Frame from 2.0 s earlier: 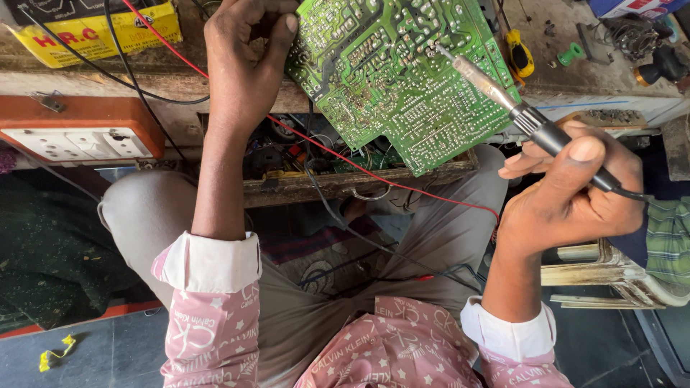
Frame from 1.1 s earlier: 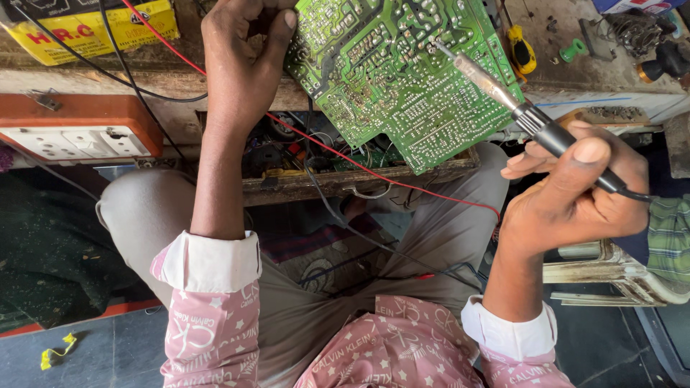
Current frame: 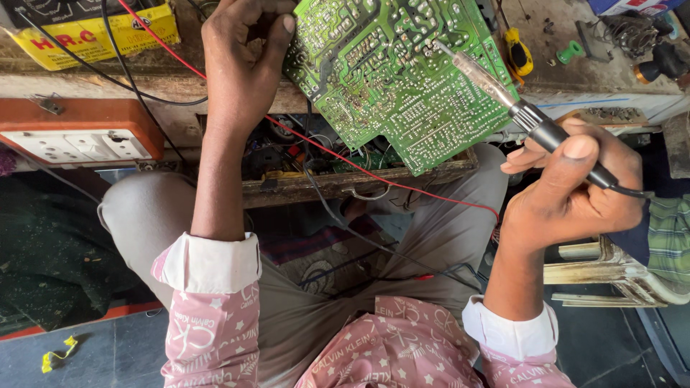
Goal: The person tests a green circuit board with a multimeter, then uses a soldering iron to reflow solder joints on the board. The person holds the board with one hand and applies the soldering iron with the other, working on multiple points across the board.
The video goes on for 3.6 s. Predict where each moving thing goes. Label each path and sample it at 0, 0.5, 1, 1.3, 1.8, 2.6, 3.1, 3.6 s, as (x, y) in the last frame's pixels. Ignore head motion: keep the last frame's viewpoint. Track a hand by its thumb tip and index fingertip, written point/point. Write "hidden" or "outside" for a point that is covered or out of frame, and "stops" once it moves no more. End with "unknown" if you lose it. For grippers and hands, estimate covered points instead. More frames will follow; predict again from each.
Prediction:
left hand: (285, 20)/(286, 11) (287, 18)/(286, 13) (286, 19)/(287, 14) (286, 19)/(287, 15) (286, 18)/(284, 16) (287, 16)/(284, 20) (289, 16)/(283, 15) (284, 24)/(270, 17)
right hand: (586, 141)/(563, 131) (592, 138)/(561, 131) (596, 143)/(571, 131) (591, 140)/(557, 134) (596, 144)/(564, 135) (560, 154)/(568, 133) (560, 150)/(562, 136) (589, 136)/(563, 131)

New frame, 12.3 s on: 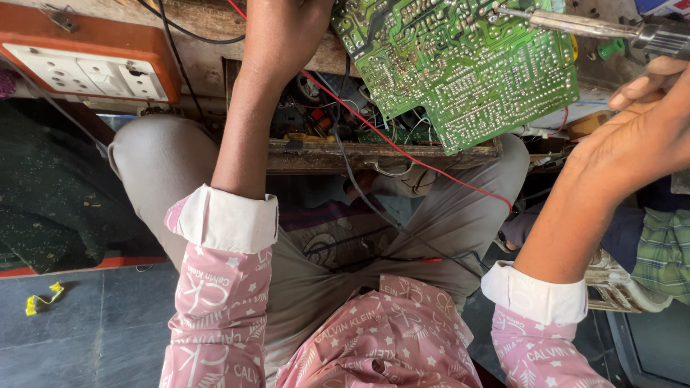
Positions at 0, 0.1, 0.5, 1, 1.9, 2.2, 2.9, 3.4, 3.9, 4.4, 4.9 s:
soldering iron with black handle: (653, 40) (653, 40) (656, 40) (650, 40) (660, 43) (649, 44) (647, 46) (639, 46) (641, 45) (653, 43) (653, 46)
right hand: (689, 74)/(661, 81) (689, 74)/(661, 80) (689, 79)/(662, 75) outside/(654, 81) outside/(660, 82) outside/(660, 78) outside/(663, 71) (682, 68)/(651, 77) outside/(651, 82) outside/(660, 75) outside/(656, 81)

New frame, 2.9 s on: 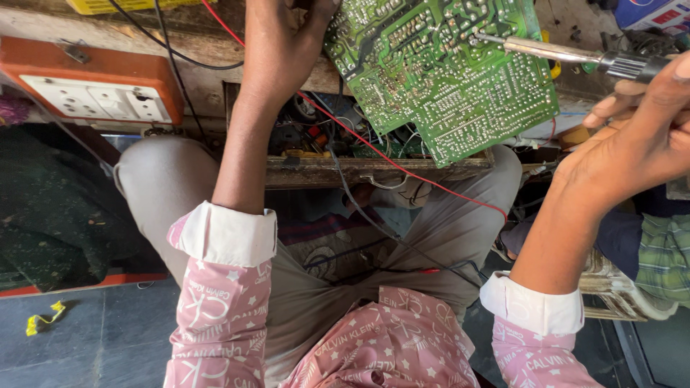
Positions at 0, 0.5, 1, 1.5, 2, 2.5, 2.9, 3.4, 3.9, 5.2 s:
soldering iron with black handle: (620, 66) (613, 65) (615, 65) (625, 63) (626, 65) (628, 65) (627, 65) (619, 69) (617, 62) (619, 47)
right hand: (669, 84)/(636, 88) (653, 85)/(627, 94) (664, 88)/(626, 99) (666, 86)/(634, 92) (664, 90)/(631, 97) (666, 91)/(640, 92) (669, 88)/(644, 92) (667, 88)/(644, 86) (665, 75)/(631, 90) (681, 51)/(627, 92)

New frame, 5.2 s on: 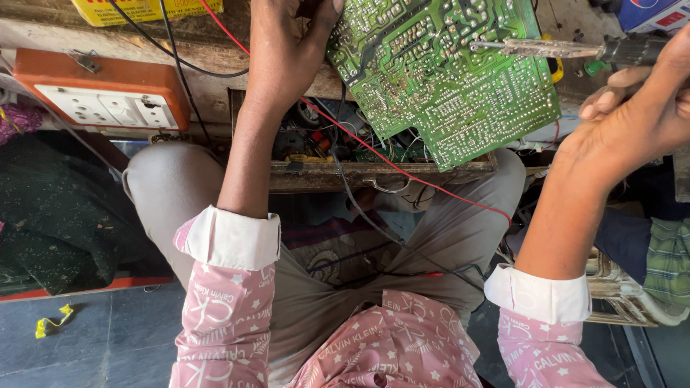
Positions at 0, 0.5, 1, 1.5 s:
right hand: (681, 55)/(628, 96) (684, 69)/(635, 91) (682, 70)/(641, 90) (680, 80)/(639, 99)

